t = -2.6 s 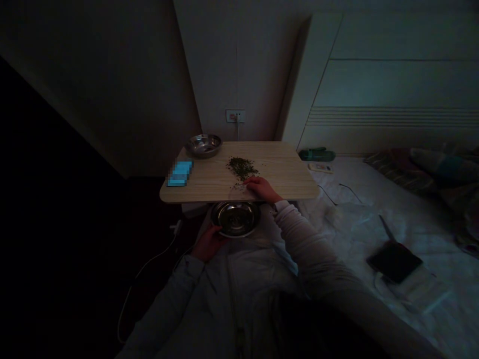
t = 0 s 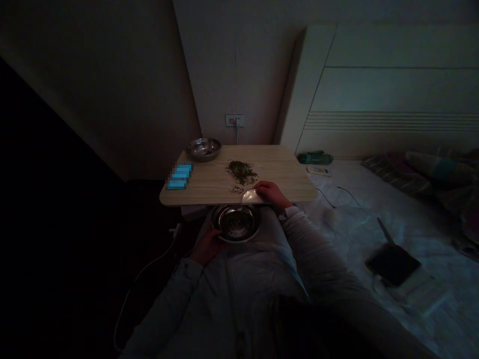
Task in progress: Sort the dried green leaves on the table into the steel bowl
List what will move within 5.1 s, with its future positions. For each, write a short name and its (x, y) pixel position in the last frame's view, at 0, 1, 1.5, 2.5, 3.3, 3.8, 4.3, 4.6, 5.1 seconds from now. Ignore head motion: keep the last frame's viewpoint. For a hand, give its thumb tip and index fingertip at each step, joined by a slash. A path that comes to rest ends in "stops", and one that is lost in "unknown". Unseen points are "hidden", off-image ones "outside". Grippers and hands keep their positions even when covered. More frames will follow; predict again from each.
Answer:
clear plastic scraper: (251, 196) (240, 178) (234, 186) (236, 191) stops
right hand: (256, 191)/(253, 191) (245, 178)/(241, 175) (241, 182)/(236, 178) (244, 185)/(239, 183) (244, 188)/(237, 186) stops

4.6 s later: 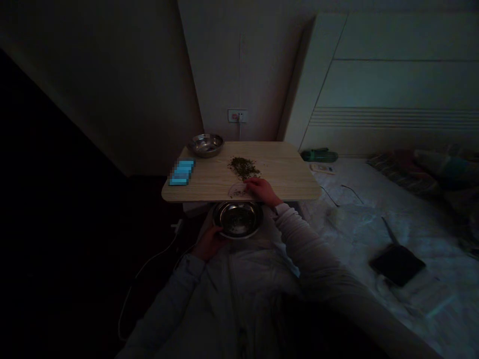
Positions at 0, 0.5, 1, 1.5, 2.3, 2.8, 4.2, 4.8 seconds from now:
clear plastic scraper: (238, 189) (238, 191) (238, 191) (238, 191) (239, 191) (236, 187) (255, 185) (253, 188)
right hand: (246, 186)/(240, 184) (246, 187)/(240, 186) (246, 186)/(240, 186) (245, 187)/(240, 186) (245, 187)/(240, 187) (244, 183)/(240, 181) (263, 182)/(259, 181) (262, 184)/(258, 184)

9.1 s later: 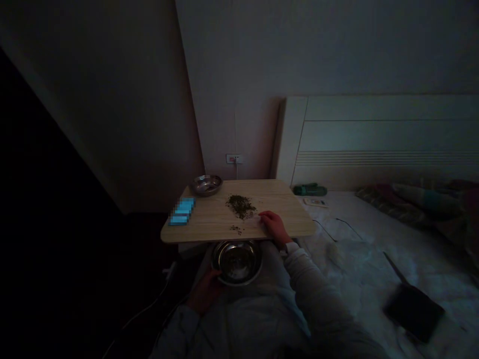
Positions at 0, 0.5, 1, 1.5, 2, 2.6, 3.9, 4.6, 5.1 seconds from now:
steel bowl: (237, 262) (239, 263) (238, 263) (238, 260) (239, 260) (238, 261) (239, 260) (248, 258) (242, 258)
left hand: (222, 270)/(220, 261) (225, 269)/(224, 256) (224, 269)/(221, 252) (224, 269)/(223, 255) (225, 267)/(223, 251) (224, 268)/(222, 253) (224, 270)/(224, 252) (230, 266)/(231, 256) (226, 267)/(225, 258)

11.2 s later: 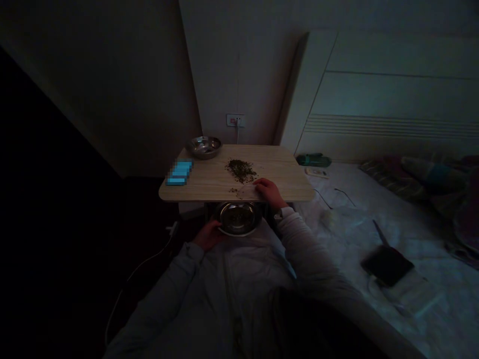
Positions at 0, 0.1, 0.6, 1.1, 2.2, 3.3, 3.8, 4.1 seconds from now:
clear plastic scraper: (247, 190) (247, 189) (246, 191) (246, 191) (247, 191) (246, 191) (247, 192) (250, 181)

